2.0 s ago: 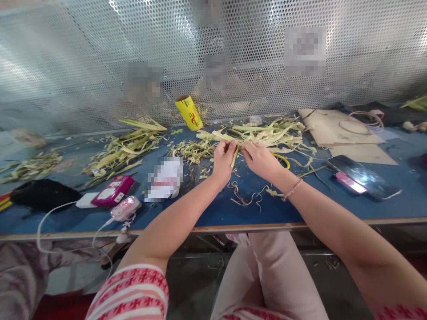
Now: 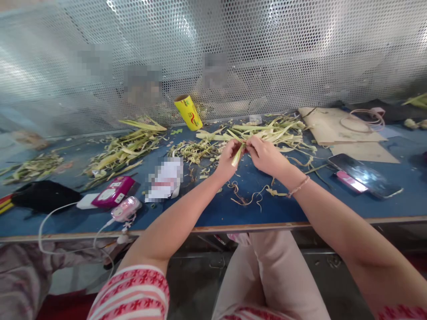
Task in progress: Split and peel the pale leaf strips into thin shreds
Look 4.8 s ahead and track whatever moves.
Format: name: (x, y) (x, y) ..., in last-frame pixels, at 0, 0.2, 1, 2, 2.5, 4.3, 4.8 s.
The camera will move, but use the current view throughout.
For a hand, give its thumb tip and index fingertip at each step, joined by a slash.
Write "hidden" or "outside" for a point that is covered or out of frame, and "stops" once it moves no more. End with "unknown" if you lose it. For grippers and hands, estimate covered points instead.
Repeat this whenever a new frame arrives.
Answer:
bunch of pale leaf strips: (240, 149) (240, 149) (238, 144) (239, 141) (239, 142) (238, 159) (238, 152)
left hand: (247, 146)/(245, 148) (247, 145)/(245, 149) (241, 143)/(242, 143) (241, 144)/(242, 138) (241, 144)/(239, 138) (241, 156)/(246, 155) (239, 151)/(239, 144)
right hand: (250, 147)/(247, 151) (250, 148)/(248, 150) (247, 149)/(243, 151) (244, 151)/(240, 152) (245, 151)/(242, 155) (238, 162)/(236, 165) (246, 157)/(236, 162)

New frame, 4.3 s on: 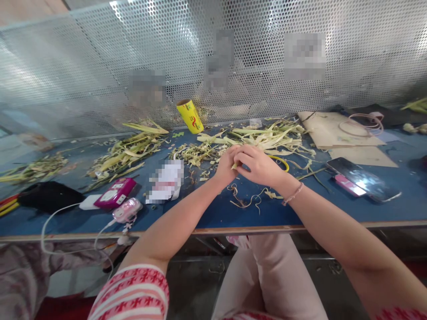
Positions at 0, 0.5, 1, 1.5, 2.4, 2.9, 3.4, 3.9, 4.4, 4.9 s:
bunch of pale leaf strips: (238, 162) (237, 155) (242, 150) (238, 151) (241, 146) (242, 148) stops
left hand: (241, 159)/(245, 158) (238, 154)/(238, 148) (240, 150)/(235, 149) (243, 147)/(242, 147) (240, 146)/(239, 148) (242, 152)/(241, 154) (247, 156)/(245, 156) (244, 148)/(243, 156) (239, 146)/(240, 157) (240, 144)/(237, 150)
right hand: (237, 165)/(235, 168) (245, 160)/(235, 164) (250, 156)/(239, 159) (242, 156)/(239, 158) (250, 151)/(246, 150) (246, 149)/(245, 148) (244, 149)/(242, 151) (246, 151)/(238, 152) (246, 147)/(241, 144) (245, 146)/(248, 146)

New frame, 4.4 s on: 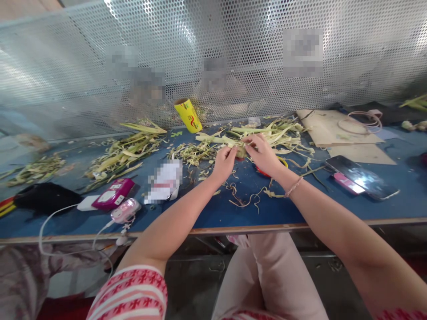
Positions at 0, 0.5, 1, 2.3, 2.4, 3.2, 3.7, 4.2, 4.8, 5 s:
left hand: (237, 145)/(238, 156) (238, 143)/(236, 150) (239, 144)/(236, 150) (240, 154)/(241, 148) (241, 151)/(241, 147) (242, 149)/(243, 148) (242, 148)/(242, 147) (242, 148)/(241, 148) (240, 146)/(235, 141) (239, 146)/(233, 135)

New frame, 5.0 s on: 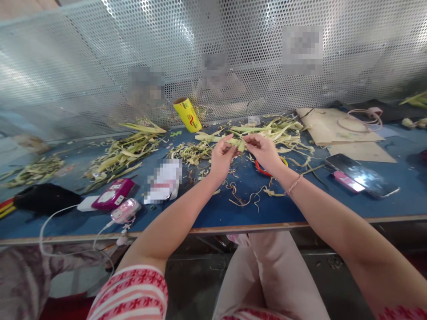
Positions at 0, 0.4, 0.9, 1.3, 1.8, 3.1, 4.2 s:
bunch of pale leaf strips: (238, 144) (242, 145) (244, 148) (247, 148) (247, 147) (248, 149) (237, 151)
left hand: (238, 145)/(233, 134) (240, 146)/(239, 140) (241, 148)/(242, 144) (245, 150)/(245, 145) (245, 152)/(245, 146) (252, 156)/(245, 152) (231, 138)/(229, 151)
right hand: (245, 146)/(242, 141) (244, 140)/(246, 146) (247, 140)/(251, 144) (251, 138)/(251, 142) (252, 138)/(250, 141) (254, 136)/(251, 139) (242, 144)/(240, 147)

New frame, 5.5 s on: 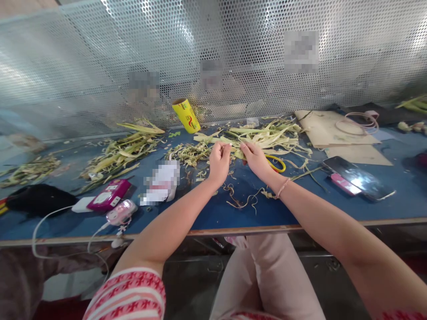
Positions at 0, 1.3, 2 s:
right hand: (239, 142)/(244, 154) (238, 143)/(239, 149) (245, 137)/(249, 145)

